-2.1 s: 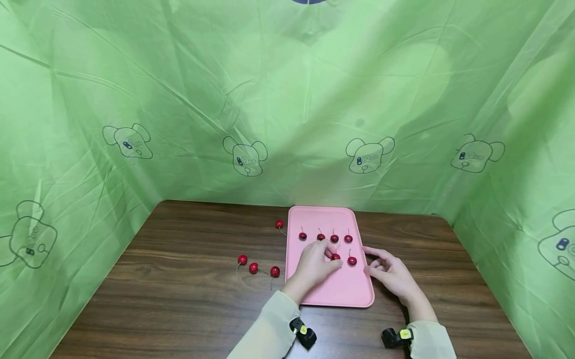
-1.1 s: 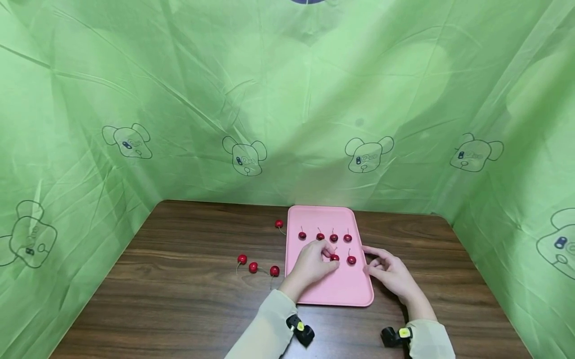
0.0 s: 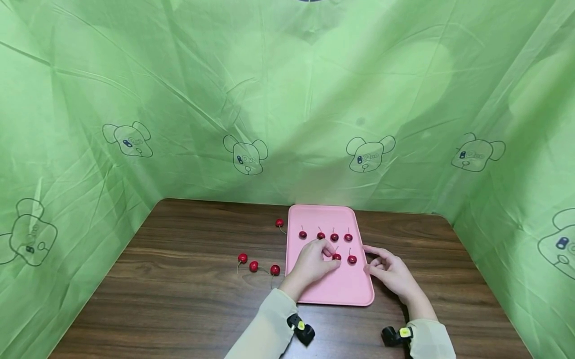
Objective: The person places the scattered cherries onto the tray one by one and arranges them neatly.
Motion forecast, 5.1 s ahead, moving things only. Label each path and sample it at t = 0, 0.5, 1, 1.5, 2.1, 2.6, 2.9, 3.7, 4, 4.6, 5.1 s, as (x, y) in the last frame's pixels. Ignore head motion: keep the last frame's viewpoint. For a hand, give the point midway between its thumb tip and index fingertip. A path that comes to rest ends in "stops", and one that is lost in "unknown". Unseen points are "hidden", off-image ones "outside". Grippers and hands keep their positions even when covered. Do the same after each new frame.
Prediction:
left hand: (336, 261) (335, 260) (327, 257) (307, 241) (254, 227) (231, 235) (234, 241) (242, 257) stops

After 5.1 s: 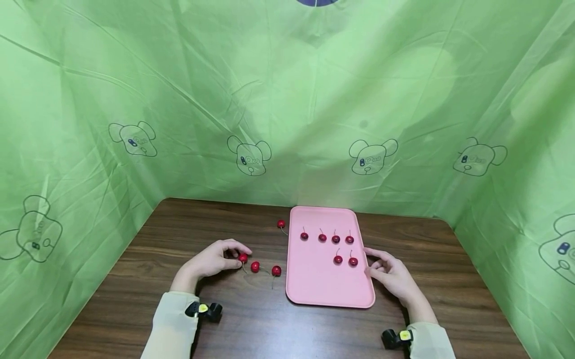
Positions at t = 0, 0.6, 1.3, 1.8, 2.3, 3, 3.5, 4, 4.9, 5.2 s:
red cherry: (243, 258) (239, 252) (239, 255) (241, 256) (241, 255) (246, 242) (261, 241) (278, 233) (311, 239) (314, 242)
left hand: (243, 261) (238, 258) (237, 257) (238, 258) (239, 259) (246, 246) (260, 244) (277, 236) (311, 241) (314, 245)

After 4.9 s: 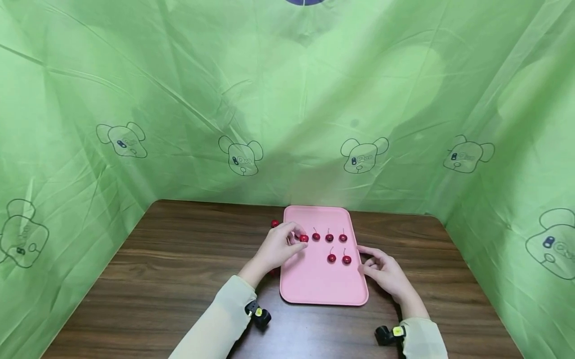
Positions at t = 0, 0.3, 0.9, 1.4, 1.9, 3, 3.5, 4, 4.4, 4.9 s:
red cherry: (304, 238) (307, 241) (316, 251) (317, 254) stops
left hand: (304, 241) (308, 245) (317, 254) (318, 257) (318, 258) (316, 254) (308, 235) (286, 228) (264, 235) (246, 251)

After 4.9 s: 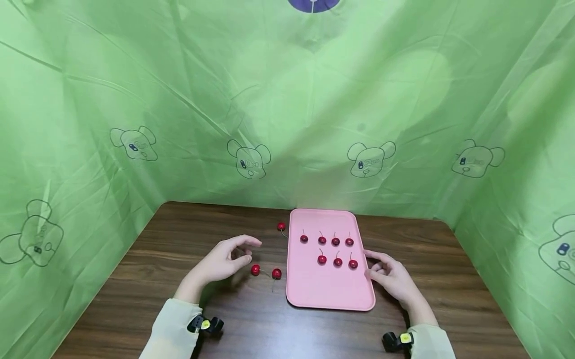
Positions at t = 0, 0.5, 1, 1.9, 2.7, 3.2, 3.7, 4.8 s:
red cherry: (255, 269) (255, 269) (255, 269) (255, 269) (255, 266) (254, 263) (254, 261) (253, 253)
left hand: (253, 253) (250, 261) (254, 269) (254, 272) (254, 271) (253, 267) (252, 265) (252, 256)

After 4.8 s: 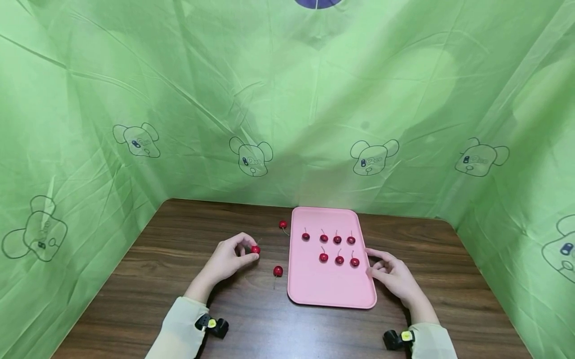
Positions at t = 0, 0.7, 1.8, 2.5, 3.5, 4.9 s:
red cherry: (255, 250) (266, 238) (294, 240) (305, 250) (307, 256) (306, 257)
left hand: (254, 254) (265, 242) (293, 242) (304, 254) (305, 259) (307, 261)

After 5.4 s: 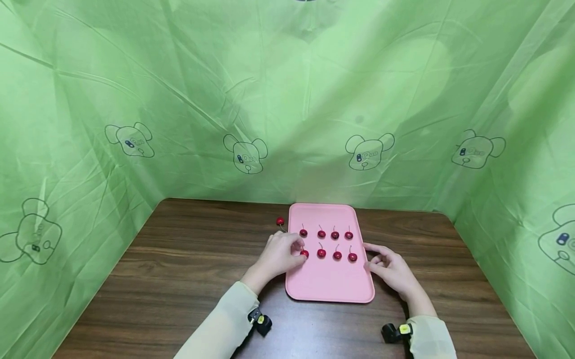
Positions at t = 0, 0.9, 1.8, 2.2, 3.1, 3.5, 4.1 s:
red cherry: (276, 268) (276, 268) (276, 268) (275, 268) (271, 271) (267, 275) (262, 276)
left hand: (303, 254) (279, 237) (270, 260) (273, 268) (270, 275) (265, 280) (263, 280)

